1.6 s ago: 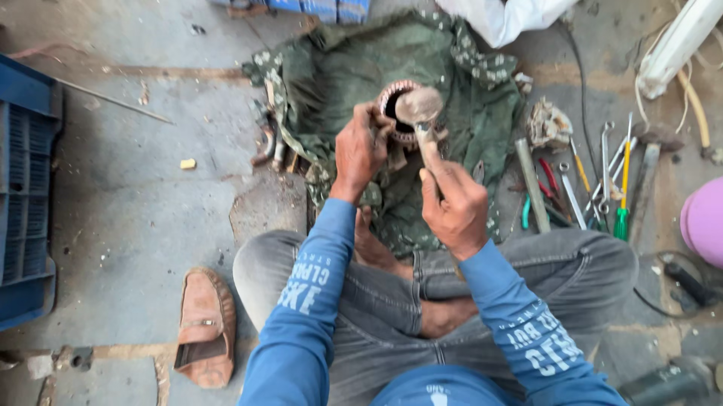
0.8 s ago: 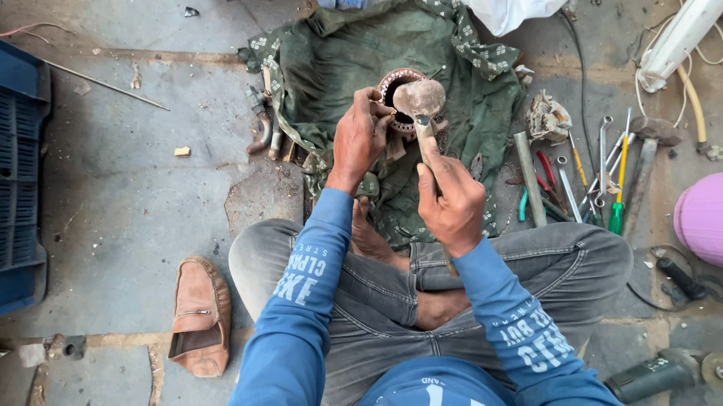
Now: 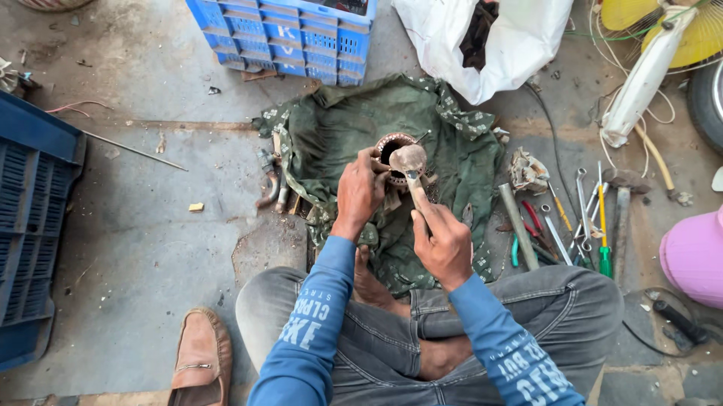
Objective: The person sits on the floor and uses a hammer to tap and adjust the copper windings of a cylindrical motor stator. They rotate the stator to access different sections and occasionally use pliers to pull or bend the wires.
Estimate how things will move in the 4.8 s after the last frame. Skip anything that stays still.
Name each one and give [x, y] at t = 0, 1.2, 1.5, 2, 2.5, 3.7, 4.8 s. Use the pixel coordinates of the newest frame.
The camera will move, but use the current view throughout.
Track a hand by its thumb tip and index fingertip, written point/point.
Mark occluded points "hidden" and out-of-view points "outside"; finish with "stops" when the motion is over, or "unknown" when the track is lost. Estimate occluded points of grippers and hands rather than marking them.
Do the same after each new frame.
hammer with wooden handle: [418, 194] [419, 190] [411, 195] [411, 198] [422, 199] [429, 221] [423, 272]
left hand: [385, 174]/[377, 151] [381, 171]/[366, 154] [369, 177]/[359, 160] [373, 178]/[366, 164] [381, 178]/[379, 160] [385, 173]/[385, 164] [376, 161]/[376, 150]
right hand: [416, 213]/[418, 189] [415, 211]/[419, 186] [409, 213]/[410, 190] [410, 214]/[411, 192] [419, 218]/[423, 194] [427, 238]/[430, 215] [425, 289]/[425, 269]

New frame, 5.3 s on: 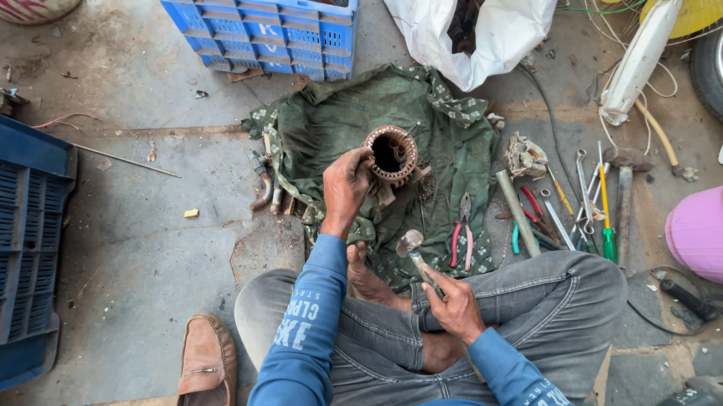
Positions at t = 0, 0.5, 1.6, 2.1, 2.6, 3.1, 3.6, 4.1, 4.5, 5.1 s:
hammer with wooden handle: [424, 270] [425, 269] [429, 227] [413, 185] [400, 188] [404, 184] [407, 183] [410, 186] [409, 187] [395, 191]
left hand: [369, 160]/[367, 150] [371, 163]/[369, 152] [369, 165]/[372, 152] [370, 165]/[357, 142] [370, 167]/[359, 142] [372, 166]/[358, 135] [372, 168]/[353, 132] [372, 175]/[350, 136] stops
right hand: [425, 285]/[424, 264] [426, 284]/[425, 264] [430, 246]/[433, 221] [413, 206]/[415, 184] [400, 205]/[398, 183] [403, 200]/[402, 178] [407, 204]/[407, 180] [406, 205]/[408, 180] [405, 206]/[409, 184] [392, 205]/[391, 184]

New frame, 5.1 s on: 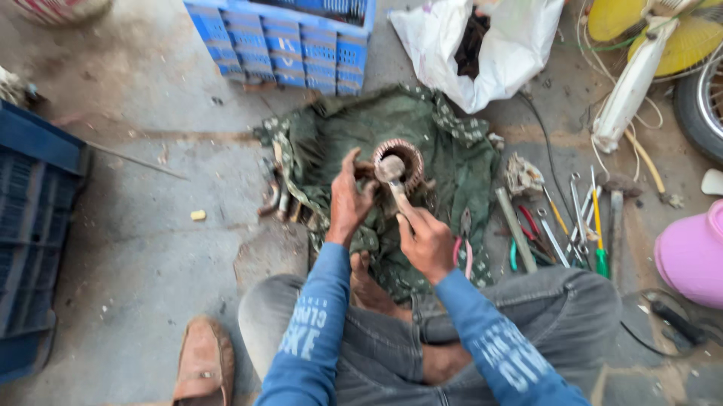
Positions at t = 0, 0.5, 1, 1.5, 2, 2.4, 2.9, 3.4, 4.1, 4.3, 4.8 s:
hammer with wooden handle: [402, 200] [435, 264] [425, 297] [426, 295] [426, 296] [427, 296] [425, 297] [427, 296] [429, 295] [429, 302] [425, 307]
left hand: [377, 184]/[360, 147] [377, 180]/[381, 172] [380, 172]/[381, 163] [378, 177]/[384, 167] [377, 170]/[374, 160] [376, 170]/[374, 161] [375, 169]/[374, 165] [376, 170]/[375, 165] [377, 174]/[379, 167] [378, 176]/[379, 166] [372, 177]/[371, 164]
right hand: [399, 214]/[399, 193] [435, 278]/[435, 254] [428, 311]/[424, 291] [428, 309]/[424, 290] [428, 309]/[425, 290] [427, 309]/[424, 290] [427, 311]/[425, 290] [428, 310]/[426, 289] [428, 299]/[426, 288] [426, 300]/[425, 294] [421, 306]/[424, 303]

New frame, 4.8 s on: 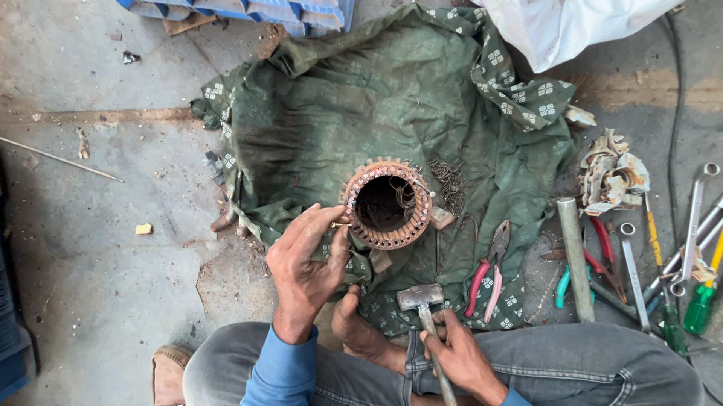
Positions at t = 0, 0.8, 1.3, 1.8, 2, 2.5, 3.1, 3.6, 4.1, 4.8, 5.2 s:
hammer with wooden handle: [430, 332] [450, 323] [448, 332] [441, 325] [426, 316] [423, 289] [386, 298] [377, 310] [378, 305] [390, 312] [387, 334]
thin metal nail punch: [341, 223] [346, 213] [353, 211] [361, 206] [357, 202] [357, 203] hidden hidden hidden [361, 203] [368, 212]
left hand: [343, 223]/[338, 207] [345, 218]/[345, 208] [355, 213]/[350, 202] [358, 211]/[355, 203] [359, 209]/[354, 198] [355, 206]/[355, 198] [356, 212]/[354, 204] [355, 214]/[352, 208] [347, 209]/[353, 205] [365, 221]/[350, 184] [371, 227]/[353, 184]
right hand: [424, 334]/[430, 324] [439, 309]/[433, 310] [438, 324]/[434, 313] [433, 357]/[453, 299] [416, 344]/[437, 280] [415, 321]/[433, 260] [382, 321]/[393, 265] [375, 333]/[376, 291] [375, 319]/[374, 279] [382, 336]/[394, 282] [387, 355]/[397, 313]

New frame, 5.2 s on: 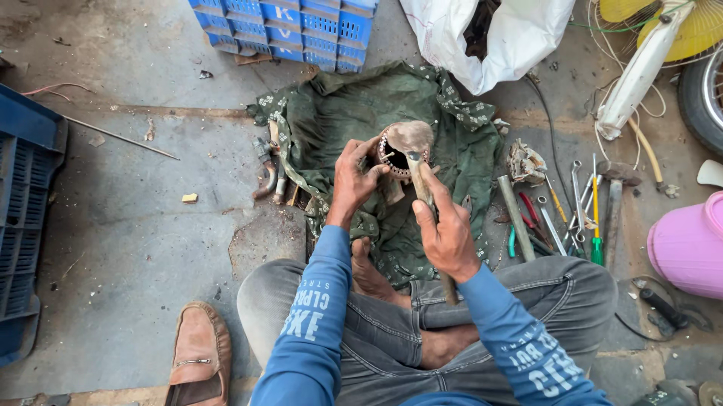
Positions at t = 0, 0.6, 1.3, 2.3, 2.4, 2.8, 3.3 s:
left hand: [387, 171]/[380, 135] [387, 158]/[382, 151] [384, 159]/[378, 150] [365, 171]/[369, 148] stops
right hand: [421, 202]/[428, 166] [413, 201]/[419, 167] [418, 202]/[423, 168] [406, 197]/[411, 163] [411, 198]/[417, 163] [415, 201]/[422, 168] [411, 206]/[418, 174]

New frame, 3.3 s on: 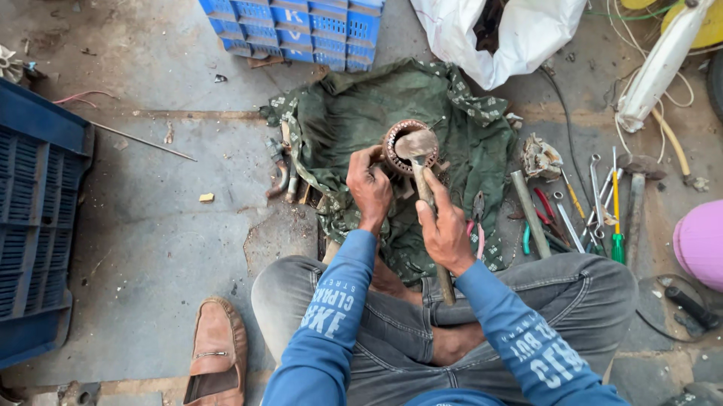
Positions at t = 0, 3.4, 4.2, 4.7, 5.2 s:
hammer with wooden handle: [424, 186] hidden hidden hidden [419, 248]
left hand: [373, 166]/[379, 149] [405, 147]/[394, 144] [413, 146]/[398, 142] [404, 154]/[395, 143] [406, 155]/[402, 144]

